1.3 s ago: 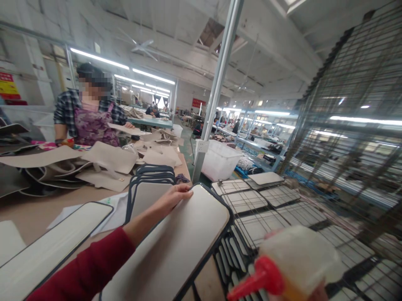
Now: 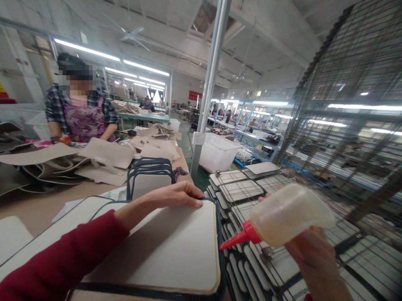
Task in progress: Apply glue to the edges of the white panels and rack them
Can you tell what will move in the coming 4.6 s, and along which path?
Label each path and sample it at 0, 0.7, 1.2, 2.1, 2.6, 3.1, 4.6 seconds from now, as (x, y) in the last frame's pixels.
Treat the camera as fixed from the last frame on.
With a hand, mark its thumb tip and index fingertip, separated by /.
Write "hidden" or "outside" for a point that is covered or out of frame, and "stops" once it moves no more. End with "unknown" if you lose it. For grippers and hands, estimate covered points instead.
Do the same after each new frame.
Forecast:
white panel with dark trim: (156, 246) (160, 235) (170, 219) (191, 249) (200, 249) (199, 227) (195, 228)
glue squeeze bottle with red nozzle: (286, 216) (278, 198) (310, 201) (255, 233) (274, 224) (297, 205) (278, 214)
left hand: (206, 206)/(206, 214) (205, 197)/(207, 204) (190, 173)/(189, 173) (177, 207)/(177, 208) (192, 244)/(192, 236) (186, 226)/(184, 213) (188, 217)/(189, 205)
right hand: (296, 219)/(289, 191) (289, 203)/(286, 183) (329, 204)/(311, 189) (268, 232)/(257, 223) (285, 224)/(276, 215) (303, 207)/(307, 201) (285, 217)/(287, 206)

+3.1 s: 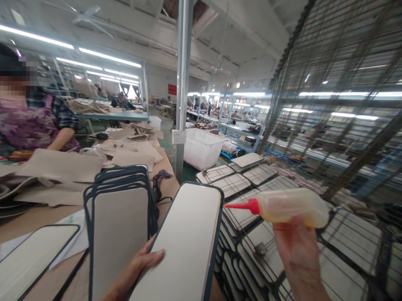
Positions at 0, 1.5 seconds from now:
glue squeeze bottle with red nozzle: (288, 207) (269, 219)
left hand: (167, 252)/(167, 229) (169, 238)/(173, 219)
right hand: (296, 211)/(298, 200) (277, 223)/(278, 206)

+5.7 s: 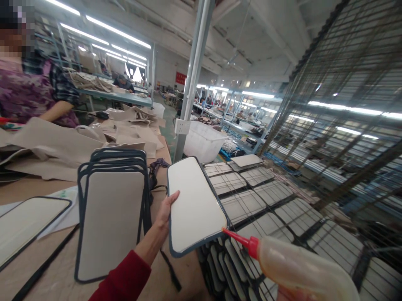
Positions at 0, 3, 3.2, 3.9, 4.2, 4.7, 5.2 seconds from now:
white panel with dark trim: (193, 203) (164, 218) (124, 237) outside outside outside outside
glue squeeze bottle with red nozzle: hidden (235, 248) (237, 239) (245, 199) (243, 204) (242, 208) (241, 214)
left hand: (181, 195)/(187, 194) (175, 194)/(189, 174) (135, 203)/(160, 178) (34, 265)/(113, 215) (19, 269)/(108, 218) (17, 264)/(104, 216) (19, 259)/(105, 215)

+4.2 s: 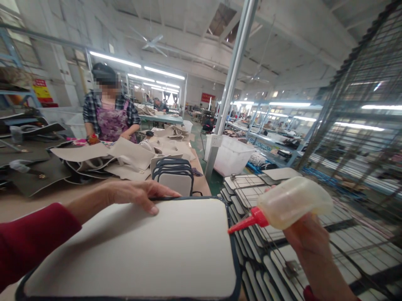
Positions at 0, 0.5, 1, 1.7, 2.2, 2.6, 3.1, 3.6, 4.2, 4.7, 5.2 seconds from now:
white panel with dark trim: (141, 249) (138, 248) (135, 244) (133, 243) (139, 242) (147, 241) (156, 240) (164, 239) (175, 238) (179, 239) (186, 238)
glue squeeze bottle with red nozzle: (290, 203) (289, 207) (288, 212) (288, 214) (291, 218) (292, 223) (290, 224) (284, 224) (280, 226) (277, 228) (274, 233)
left hand: (157, 216)/(184, 202) (154, 215)/(181, 201) (155, 212)/(180, 200) (148, 210)/(173, 198) (147, 210)/(171, 196) (148, 213)/(168, 195) (156, 216)/(172, 197) (162, 216)/(176, 198) (174, 216)/(184, 196) (181, 211)/(186, 194) (184, 207)/(186, 191)
right hand: (300, 208)/(289, 185) (301, 208)/(287, 186) (299, 214)/(288, 190) (294, 216)/(287, 196) (297, 223)/(300, 202) (294, 227)/(306, 209) (291, 229)/(297, 222) (285, 230)/(296, 213) unknown

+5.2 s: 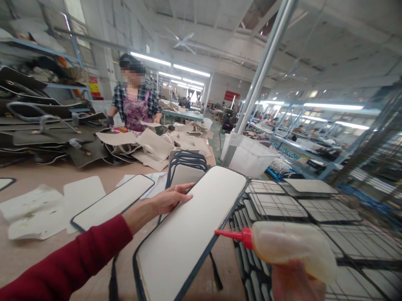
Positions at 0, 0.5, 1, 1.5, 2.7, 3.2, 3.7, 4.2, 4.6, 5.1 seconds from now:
white panel with dark trim: (193, 227) (194, 225) (196, 219) (195, 212) (190, 215) (206, 219) (219, 218) (219, 217) (214, 213) (216, 216)
glue squeeze bottle with red nozzle: (290, 245) (285, 247) (282, 255) (286, 267) (277, 228) (283, 209) (269, 248) (270, 229) (288, 237) (290, 237)
left hand: (195, 198)/(199, 184) (195, 195)/(199, 184) (195, 191)/(197, 181) (192, 187)/(193, 176) (190, 191)/(189, 176) (209, 196)/(207, 180) (214, 200)/(223, 181) (218, 198)/(226, 178) (216, 192)/(224, 176) (218, 195)/(228, 178)
right hand: (294, 251)/(296, 239) (288, 253)/(290, 246) (278, 264)/(278, 250) (301, 256)/(278, 242) (290, 238)/(286, 223) (288, 211)/(298, 206) (276, 254)/(282, 243) (274, 234)/(283, 227) (290, 243)/(296, 241) (294, 241)/(299, 239)

